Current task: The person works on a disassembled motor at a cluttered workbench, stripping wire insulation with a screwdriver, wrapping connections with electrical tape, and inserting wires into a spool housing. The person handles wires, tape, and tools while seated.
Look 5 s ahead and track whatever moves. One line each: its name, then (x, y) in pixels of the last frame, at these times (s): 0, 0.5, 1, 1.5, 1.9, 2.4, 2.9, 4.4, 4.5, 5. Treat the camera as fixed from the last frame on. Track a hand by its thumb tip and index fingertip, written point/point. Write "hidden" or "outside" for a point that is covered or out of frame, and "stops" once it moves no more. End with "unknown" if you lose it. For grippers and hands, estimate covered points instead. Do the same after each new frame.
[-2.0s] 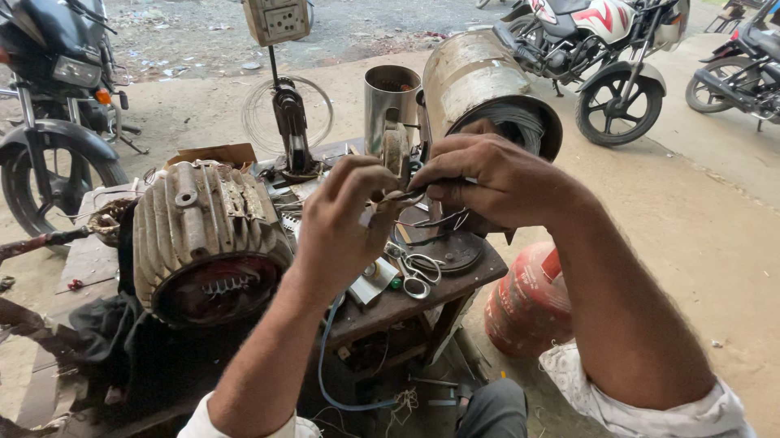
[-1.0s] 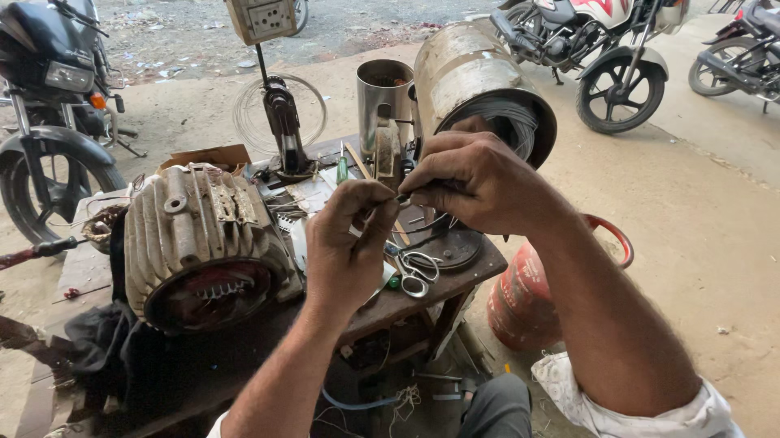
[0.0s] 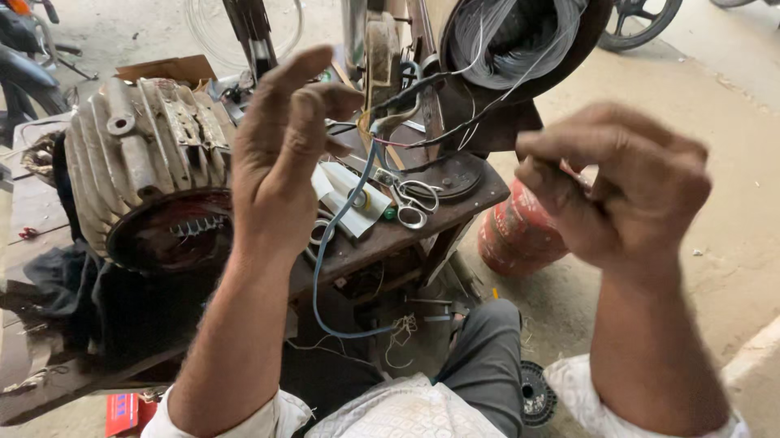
black electrical tape roll: (321, 232) (321, 232) (335, 247) (373, 257) (375, 262) (377, 256) (371, 260) (374, 268) stops
left hand: (307, 115)/(326, 82) (276, 215)/(278, 208) (300, 282)/(303, 274) (384, 307)/(359, 259) (392, 321)/(362, 261) (383, 313)/(357, 264) (390, 322)/(360, 269) (386, 327)/(372, 276) (386, 324)/(371, 275) (393, 330)/(375, 280)
right hand: (523, 162)/(525, 146) (370, 248)/(362, 230) (340, 251)/(342, 235) (397, 312)/(397, 284) (402, 325)/(394, 290) (399, 316)/(392, 295) (398, 333)/(396, 295) (403, 330)/(412, 304) (406, 330)/(414, 305) (407, 331)/(417, 295)

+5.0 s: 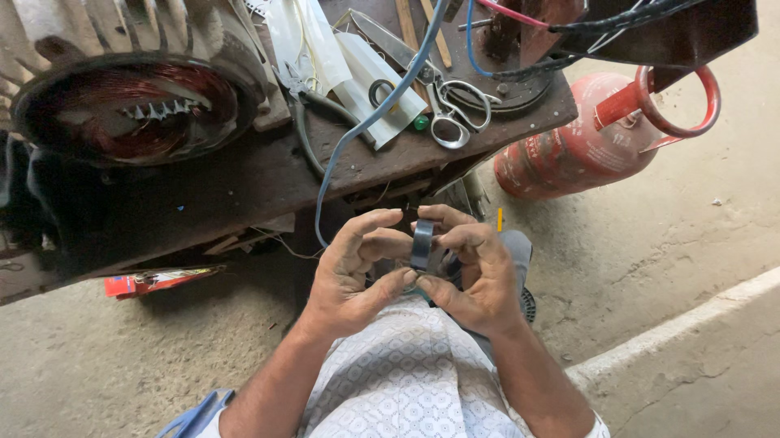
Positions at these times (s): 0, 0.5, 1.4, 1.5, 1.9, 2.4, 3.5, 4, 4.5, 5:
left hand: (410, 279)/(396, 216) (406, 274)/(392, 211) (407, 280)/(393, 211) (410, 282)/(396, 213) (414, 275)/(394, 225) (411, 274)/(406, 260) (408, 265)/(389, 237) (401, 263)/(403, 251) (402, 266)/(401, 257) (414, 265)/(405, 249)
right hand: (425, 280)/(446, 243) (418, 285)/(442, 243) (422, 279)/(437, 223) (423, 280)/(439, 222) (420, 281)/(436, 221) (416, 282)/(431, 224) (428, 270)/(435, 232) (423, 279)/(435, 250) (419, 288)/(432, 263) (426, 281)/(441, 256)

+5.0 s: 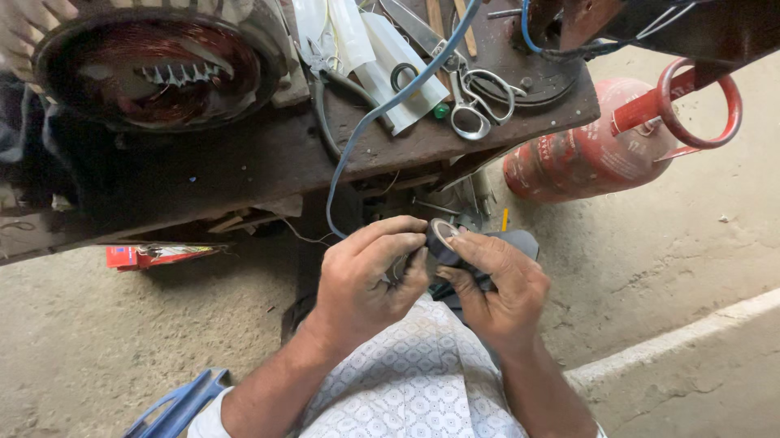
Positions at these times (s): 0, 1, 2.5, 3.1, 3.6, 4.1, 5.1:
black electrical tape roll: (444, 241) (438, 240) outside outside outside outside outside
blue cable with spliced colored wires: (418, 82) (418, 82) outside outside outside outside (381, 105)
left hand: (428, 253)/(421, 236) (417, 245)/(407, 237) (594, 8)/outside outside outside outside outside
right hand: (438, 270)/(456, 246) (439, 268)/(452, 246) (606, 46)/outside (601, 28)/outside (742, 34)/outside outside outside

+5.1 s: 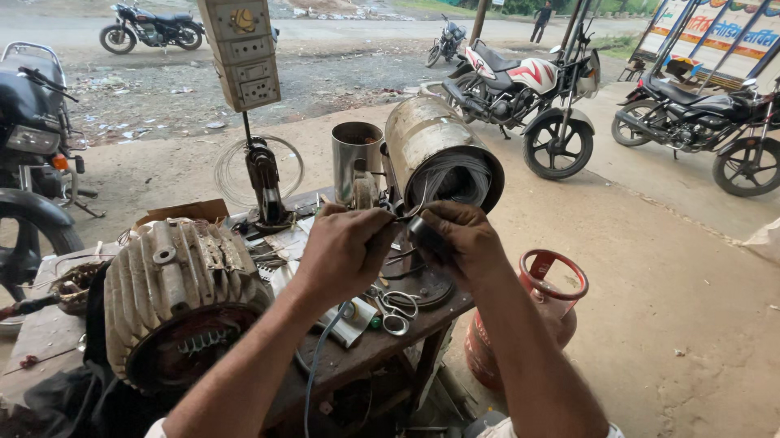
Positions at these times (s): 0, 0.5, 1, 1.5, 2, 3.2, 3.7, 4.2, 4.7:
black electrical tape roll: (425, 235) (392, 211) (416, 210) (424, 172) (426, 224) (418, 193) (416, 241) (405, 240) (404, 194)
blue cable with spliced colored wires: (331, 324) (305, 403) (303, 387) (351, 282) (354, 277) (352, 278) (383, 222) (378, 223) (376, 230)
left hand: (393, 231)/(394, 236) (408, 243)/(397, 246) (399, 233)/(400, 227) (441, 256)/(438, 209) (426, 223)/(419, 181) (406, 243)/(376, 175) (407, 244)/(396, 190) (395, 233)/(388, 185) (410, 259)/(376, 182)
right hand: (428, 213)/(416, 214) (420, 204)/(411, 217) (434, 246)/(412, 209) (443, 189)/(439, 150) (437, 200)/(427, 191) (429, 219)/(429, 210) (429, 218)/(425, 210) (422, 235)/(417, 221) (418, 214)/(428, 217)

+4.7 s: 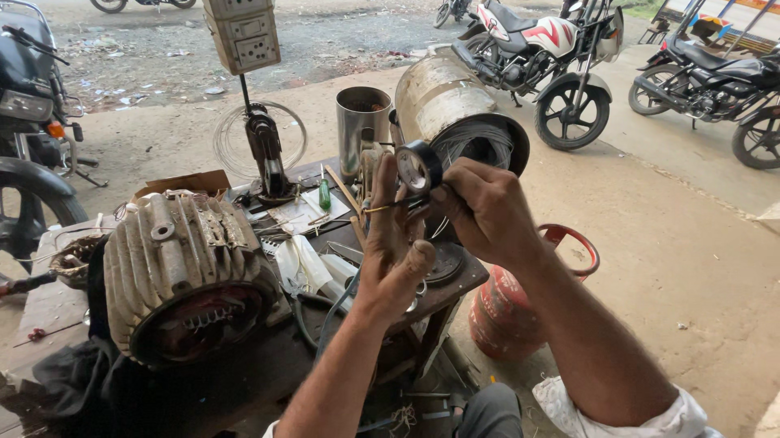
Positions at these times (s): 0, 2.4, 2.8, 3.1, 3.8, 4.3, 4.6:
black electrical tape roll: (418, 168) (456, 224) (440, 249) (421, 237) (425, 246) (427, 252) (417, 266)
blue cable with spliced colored wires: (388, 208) (369, 243) (396, 218) (346, 293) (369, 263) (388, 225) (393, 235)
left hand: (426, 242)/(388, 155) (452, 236)/(452, 200) (436, 237)/(436, 237) (418, 229)/(435, 253) (439, 266)/(406, 182) (416, 248)/(426, 230) (412, 252)/(423, 256)

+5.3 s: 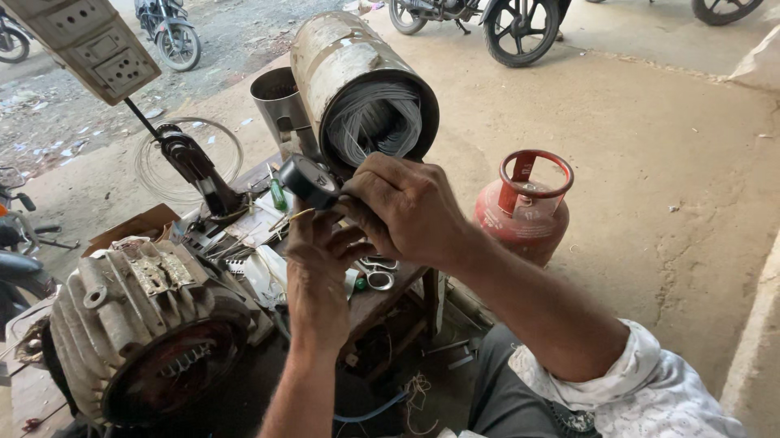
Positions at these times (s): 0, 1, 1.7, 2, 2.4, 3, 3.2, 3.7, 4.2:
black electrical tape roll: (310, 183) (341, 243) (373, 239) (386, 237) (372, 255) (350, 195) (363, 212) (391, 248) (347, 192)
blue cable with spliced colored wires: (301, 213) (308, 235) (303, 266) (306, 263) (306, 267) (304, 265) (305, 264) (309, 272) (303, 271)
left hand: (285, 256)/(320, 195) (343, 237)/(365, 251) (342, 253)/(337, 178) (374, 243)/(371, 203) (369, 246)/(381, 246) (327, 277)/(324, 188) (350, 261)/(346, 188) (378, 245)/(387, 234) (331, 244)/(349, 202)
right hand: (338, 201)/(350, 191) (375, 223)/(352, 211) (346, 203)/(377, 203) (375, 218)/(365, 209) (384, 226)/(366, 218) (351, 216)/(385, 216) (354, 213)/(384, 214) (390, 223)/(371, 218) (359, 219)/(377, 207)

